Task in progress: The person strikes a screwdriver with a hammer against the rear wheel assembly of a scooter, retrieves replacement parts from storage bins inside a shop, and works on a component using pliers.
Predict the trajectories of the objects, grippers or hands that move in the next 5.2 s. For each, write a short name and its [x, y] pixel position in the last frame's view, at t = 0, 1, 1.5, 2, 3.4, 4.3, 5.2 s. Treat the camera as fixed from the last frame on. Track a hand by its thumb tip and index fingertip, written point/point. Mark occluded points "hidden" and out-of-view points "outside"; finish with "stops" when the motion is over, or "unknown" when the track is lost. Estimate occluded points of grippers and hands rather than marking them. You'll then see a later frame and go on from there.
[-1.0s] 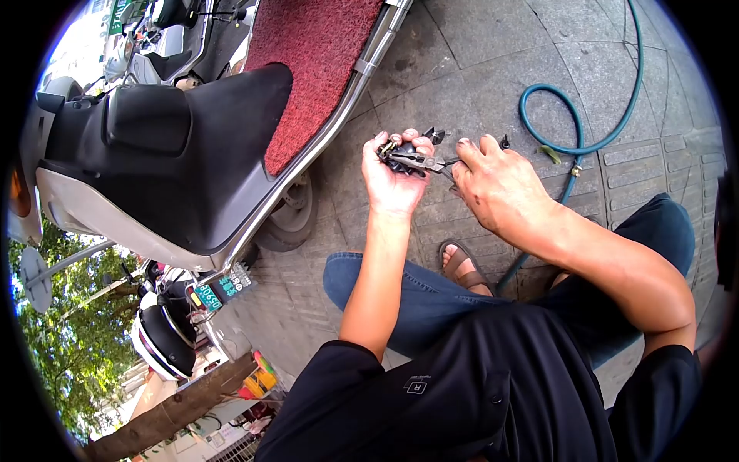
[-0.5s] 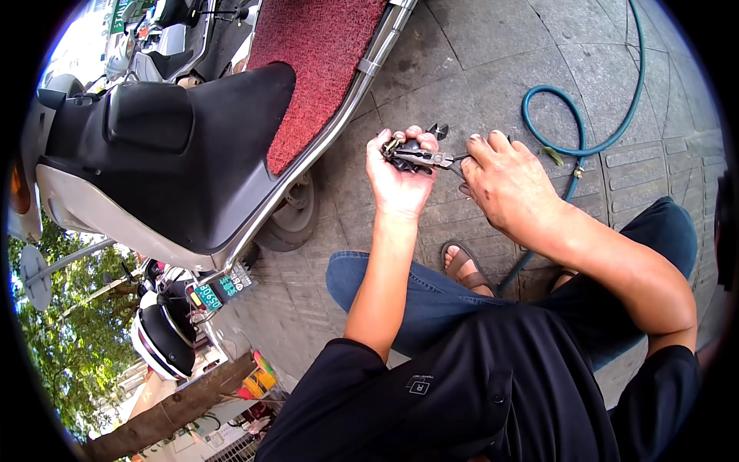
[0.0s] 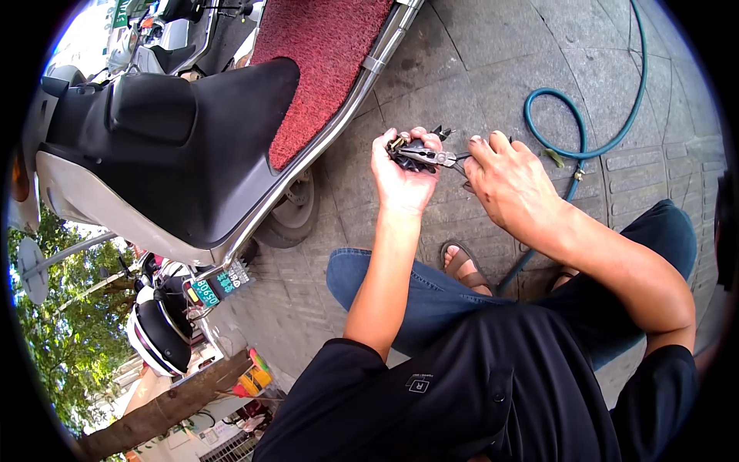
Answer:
needle-nose pliers: [445, 159] [448, 160] [449, 161] [451, 159] [449, 177] [465, 160] [461, 160]
small black component with brass fittings: [409, 154] [412, 156] [415, 159] [415, 160] [419, 171] [422, 164] [423, 161]
left hand: [393, 129]/[404, 142] [395, 132]/[406, 143] [400, 134]/[409, 144] [400, 133]/[409, 144] [404, 147]/[413, 155] [398, 138]/[425, 141] [396, 131]/[419, 144]
right hand: [479, 184]/[481, 174] [479, 186]/[483, 174] [480, 183]/[482, 173] [481, 181]/[479, 164] [478, 202]/[477, 185] [493, 185]/[497, 172] [476, 178]/[490, 169]

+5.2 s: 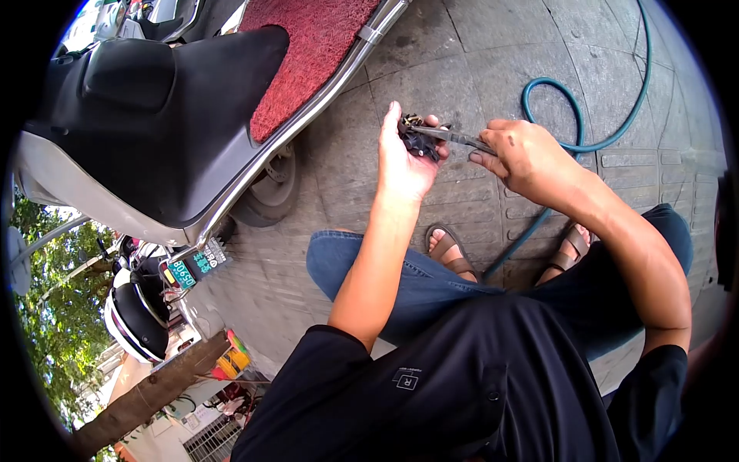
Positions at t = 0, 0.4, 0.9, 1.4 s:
needle-nose pliers: [463, 139] [482, 134] [503, 135] [497, 135]
small black component with brass fittings: [419, 137] [435, 133] [429, 127] [437, 132]
left hand: [392, 103]/[416, 119] [405, 99]/[441, 121] [407, 93]/[440, 119] [411, 89]/[445, 121]
right hand: [478, 160]/[493, 152] [499, 150]/[515, 157] [534, 161]/[539, 139] [519, 161]/[525, 143]

